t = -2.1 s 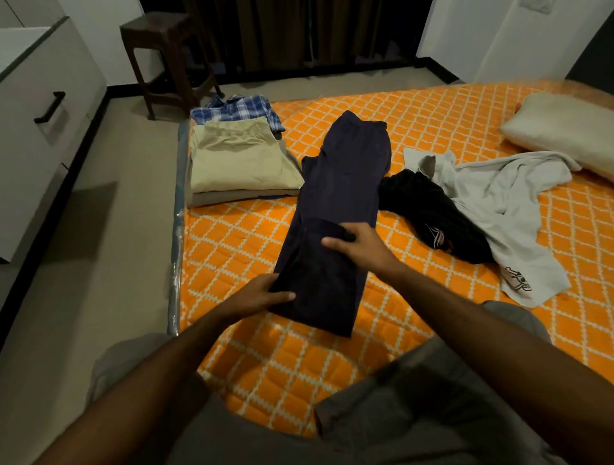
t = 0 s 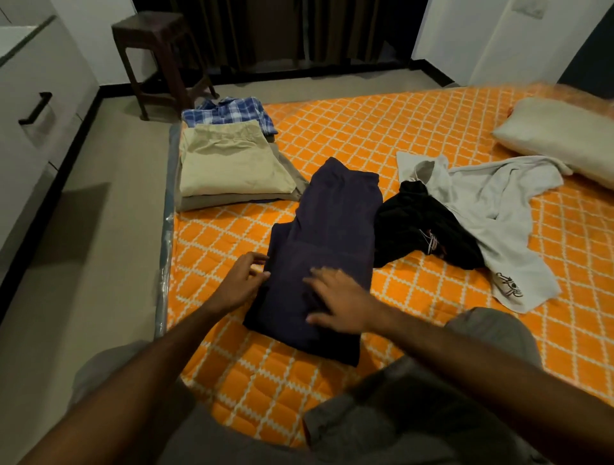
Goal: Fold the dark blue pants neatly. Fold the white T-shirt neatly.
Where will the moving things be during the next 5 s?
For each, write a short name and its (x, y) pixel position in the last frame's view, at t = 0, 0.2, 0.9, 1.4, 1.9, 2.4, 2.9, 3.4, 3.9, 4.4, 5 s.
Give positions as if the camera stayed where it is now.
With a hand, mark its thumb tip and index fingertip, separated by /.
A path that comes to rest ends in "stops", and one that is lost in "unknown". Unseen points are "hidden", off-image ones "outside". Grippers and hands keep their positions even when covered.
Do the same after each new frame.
dark blue pants: (321, 259) (325, 253) (313, 292) (314, 297) (316, 303) (304, 280) (310, 294) (231, 88) (234, 162) (225, 165) (225, 165)
black garment: (425, 228) (425, 228) (425, 228) (425, 228) (425, 228) (425, 228) (425, 228) (425, 228) (425, 228) (425, 228) (454, 216)
left hand: (267, 270)/(268, 260) (289, 279)/(301, 261) unknown
right hand: (308, 315)/(309, 277) (293, 353)/(300, 310) (279, 332)/(268, 322) (343, 249)/(347, 234) (311, 251)/(322, 248) (330, 255)/(319, 261) (330, 266)/(339, 252) (257, 55)/(261, 46) (257, 160)/(266, 167) (324, 214)/(322, 204) (412, 255)/(416, 244)

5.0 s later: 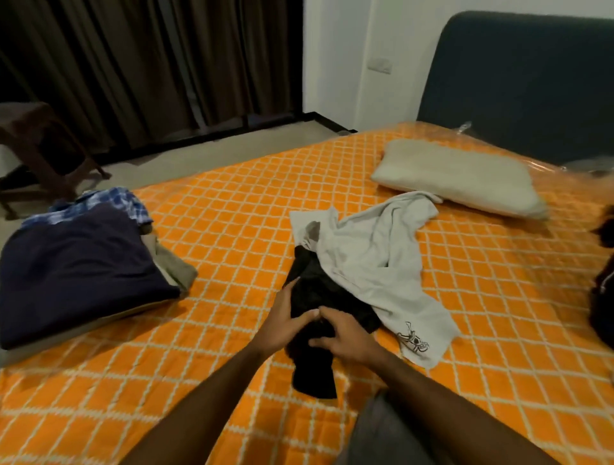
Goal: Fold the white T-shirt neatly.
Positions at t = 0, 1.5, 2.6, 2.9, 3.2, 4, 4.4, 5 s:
white printed T-shirt: (379, 261) (281, 222) (113, 258) (69, 318) (15, 350) (22, 329) (77, 312) outside
black garment: (321, 307) (393, 319) stops
left hand: (318, 309)/(300, 280) (247, 256)/(241, 233) outside outside outside outside outside unknown
right hand: (310, 339)/(312, 324) (212, 60)/(188, 71) (240, 43)/(230, 41) (238, 111)/(247, 130) (144, 224)/(138, 218) (48, 275)/(51, 270) (161, 194)/(178, 185) outside

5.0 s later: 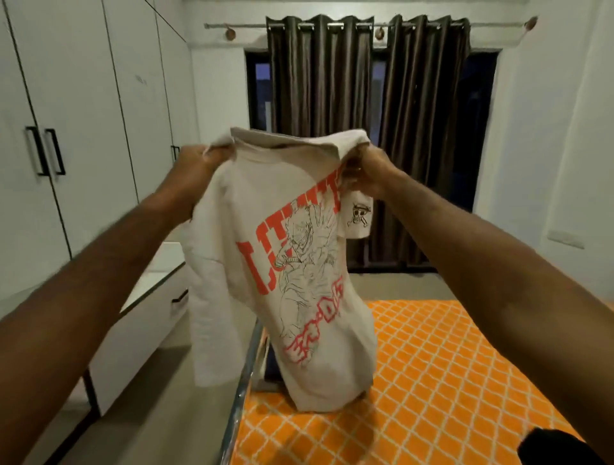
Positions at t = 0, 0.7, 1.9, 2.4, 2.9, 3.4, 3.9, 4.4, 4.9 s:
white printed T-shirt: (293, 268) (379, 379) (414, 432) (414, 435) (415, 453) (426, 421) (411, 424) (409, 422) outside
left hand: (236, 146)/(237, 164) (505, 370)/(496, 369) outside outside outside (300, 381)/(303, 371) (290, 406)/(262, 415) (289, 420)/(286, 422) outside
right hand: (353, 151)/(340, 156) (498, 296)/(486, 301) outside outside outside (534, 425)/(524, 429) outside outside outside

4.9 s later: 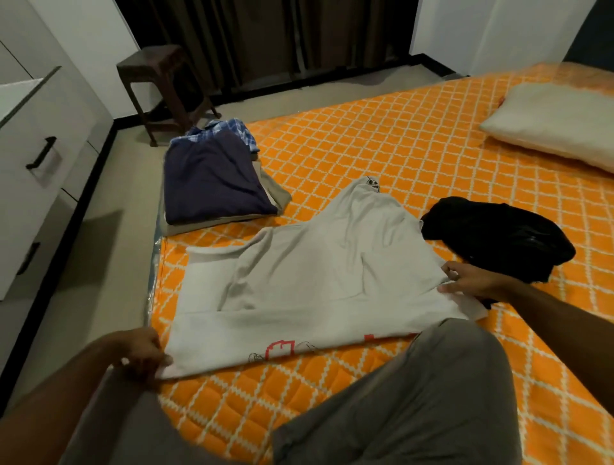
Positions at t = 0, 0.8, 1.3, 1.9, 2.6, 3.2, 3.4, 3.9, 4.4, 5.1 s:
white printed T-shirt: (317, 288) (313, 286) (303, 286) (314, 280) (309, 280) (303, 291) (301, 289) (301, 289) (311, 287) (323, 279)
left hand: (174, 364)/(158, 359) (204, 252)/(191, 248) (168, 244)/(162, 246) (202, 321)/(198, 309) (176, 345)/(189, 326) (167, 360)/(155, 347) (190, 306)/(186, 291) (230, 267)/(218, 249) (283, 245)/(290, 232) (319, 240)/(314, 218)
right hand: (434, 289)/(437, 280) (302, 257)/(308, 235) (301, 245)/(307, 224) (242, 321)/(244, 305) (281, 312)/(291, 304) (303, 308)/(310, 301) (312, 277)/(310, 269) (327, 239)/(348, 219) (359, 190)/(380, 180) (372, 200)/(385, 199)

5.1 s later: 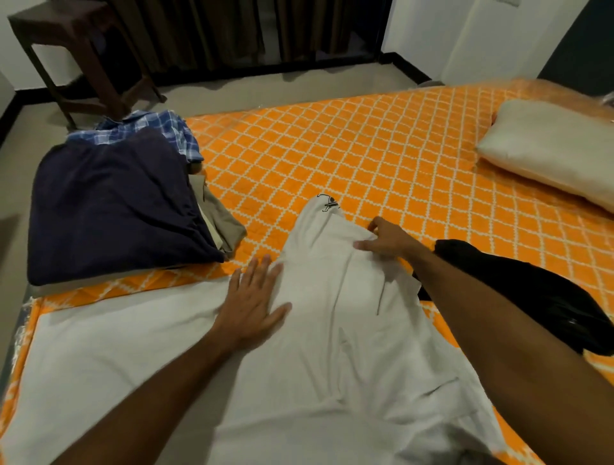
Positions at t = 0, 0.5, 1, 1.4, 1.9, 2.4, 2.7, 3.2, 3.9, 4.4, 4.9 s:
white printed T-shirt: (288, 360) (291, 347) (282, 345) (273, 359) (275, 406) (276, 412) (285, 420) (279, 404) (279, 402) (290, 401) (282, 405)
left hand: (284, 302)/(277, 266) (251, 280)/(239, 279) (199, 292)/(183, 281) (135, 305)/(141, 287) (72, 409)/(100, 382) (144, 415)/(149, 390) (288, 390)/(298, 350) (359, 407)/(361, 399) (205, 387)/(223, 364) (130, 431)/(128, 424) (51, 398)/(56, 363)
right hand: (354, 240)/(369, 236) (347, 212)/(371, 225) (343, 210)/(355, 217) (358, 198)/(352, 192) (440, 286)/(448, 289) (386, 354)/(404, 318) (420, 402)/(405, 392) (432, 402)/(421, 396) (367, 406)/(359, 377) (258, 417)/(257, 386) outside/(109, 453)

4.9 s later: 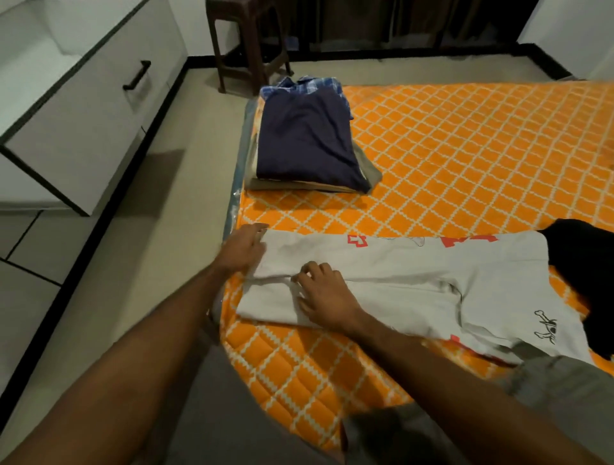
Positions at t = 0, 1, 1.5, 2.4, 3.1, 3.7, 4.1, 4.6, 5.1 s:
white printed T-shirt: (408, 288) (393, 287) (411, 290) (454, 294) (412, 277) (366, 276) (369, 279) (366, 270) (379, 223)
left hand: (265, 243)/(264, 226) (266, 255)/(268, 248) (281, 231)/(280, 228) (376, 254)/(356, 235) (354, 219)/(347, 214) (383, 202)/(375, 204) (335, 257)/(312, 251) (358, 239)/(359, 234) (412, 267)/(417, 238)
right hand: (299, 300)/(298, 280) (241, 277)/(270, 258) (277, 264)/(280, 253) (458, 291)/(472, 274) (388, 276)/(394, 254) (379, 221)/(354, 233) (408, 273)/(411, 260) (386, 256)/(389, 253) (454, 204)/(413, 216)

